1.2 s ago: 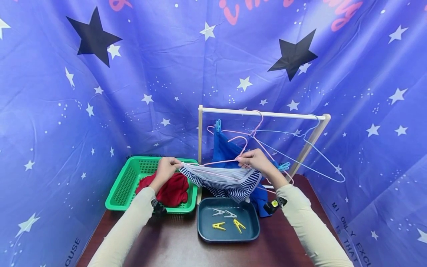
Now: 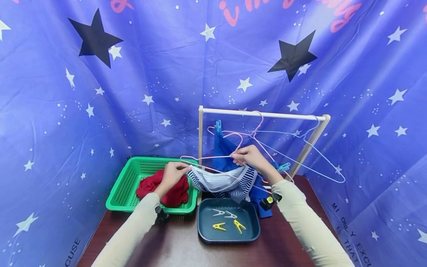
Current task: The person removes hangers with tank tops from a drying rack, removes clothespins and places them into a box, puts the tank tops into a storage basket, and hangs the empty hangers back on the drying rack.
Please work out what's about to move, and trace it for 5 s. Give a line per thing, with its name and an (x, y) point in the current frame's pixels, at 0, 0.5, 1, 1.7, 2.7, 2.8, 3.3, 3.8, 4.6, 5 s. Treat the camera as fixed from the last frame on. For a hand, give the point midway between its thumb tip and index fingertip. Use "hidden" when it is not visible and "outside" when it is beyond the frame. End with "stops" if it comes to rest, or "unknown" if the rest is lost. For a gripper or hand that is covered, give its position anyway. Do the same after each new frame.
navy and white striped tank top: (223, 182) (225, 184) (230, 186) (234, 189) (231, 194) (231, 194) (231, 191) (231, 194) (226, 189) (221, 188)
pink wire hanger: (230, 165) (223, 163) (219, 161) (213, 158) (205, 155) (205, 155) (201, 148) (201, 141) (221, 150) (232, 158)
left hand: (196, 168) (206, 172) (222, 178) (235, 185) (240, 188) (240, 187) (237, 184) (239, 186) (227, 176) (221, 170)
right hand: (237, 156) (230, 153) (226, 153) (220, 150) (213, 146) (213, 145) (212, 140) (213, 131) (230, 140) (241, 148)

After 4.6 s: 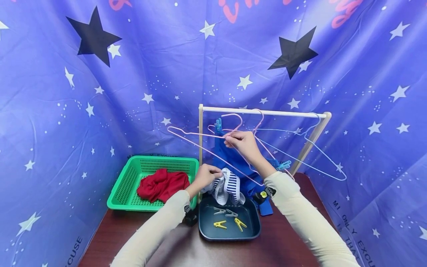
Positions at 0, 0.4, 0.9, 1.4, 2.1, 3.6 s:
navy and white striped tank top: (227, 188) (222, 186) (220, 183) (219, 180) (218, 175) (215, 161)
pink wire hanger: (221, 148) (232, 156) (238, 164) (239, 167) stops
left hand: (228, 175) (221, 168) (218, 165) (218, 161) (220, 146) (214, 113)
right hand: (230, 138) (241, 146) (247, 154) (248, 157) stops

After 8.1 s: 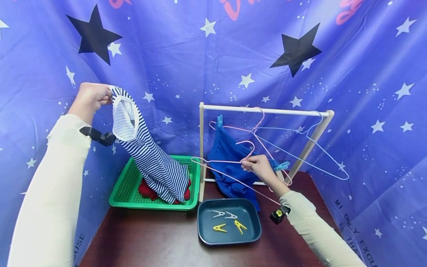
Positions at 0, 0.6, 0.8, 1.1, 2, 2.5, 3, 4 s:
navy and white striped tank top: (150, 152) (159, 158) (161, 163) (163, 166) (168, 175) (170, 180) stops
left hand: (117, 94) (150, 103) (155, 110) (161, 118) (172, 146) (175, 161) (174, 168) (182, 180)

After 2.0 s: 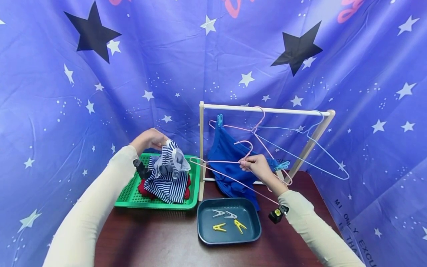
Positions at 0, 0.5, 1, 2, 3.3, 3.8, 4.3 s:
navy and white striped tank top: (167, 174) (169, 179) (172, 182) (170, 180) (168, 178) (164, 178) (164, 178)
pink wire hanger: (238, 172) (238, 172) (236, 173) (234, 176) stops
left hand: (171, 144) (174, 160) (174, 166) (182, 179) (183, 187) (185, 189) (190, 182)
right hand: (246, 163) (246, 163) (244, 163) (242, 166) (240, 170) stops

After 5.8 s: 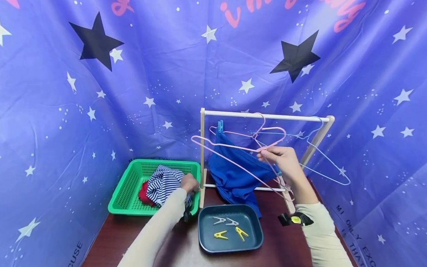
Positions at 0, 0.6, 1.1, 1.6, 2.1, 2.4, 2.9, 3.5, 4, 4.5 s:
pink wire hanger: (254, 161) (277, 158) (311, 156) (328, 152) (340, 151) (323, 149) (306, 148) (300, 150) (296, 152) (293, 150)
right hand: (265, 152) (292, 148) (328, 144) (346, 139) (355, 137) (338, 135) (318, 134) (310, 137) (307, 139) (303, 139)

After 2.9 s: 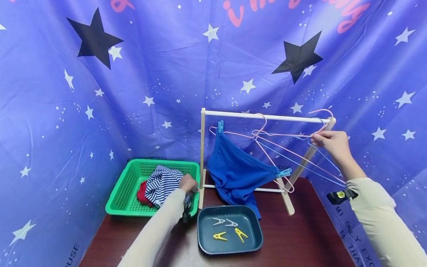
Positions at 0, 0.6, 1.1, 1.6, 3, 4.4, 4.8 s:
pink wire hanger: (307, 150) (301, 151) (297, 153) (293, 152) (296, 152) (300, 155) (300, 155)
right hand: (319, 135) (311, 139) (308, 141) (304, 140) (307, 141) (288, 133) (270, 134)

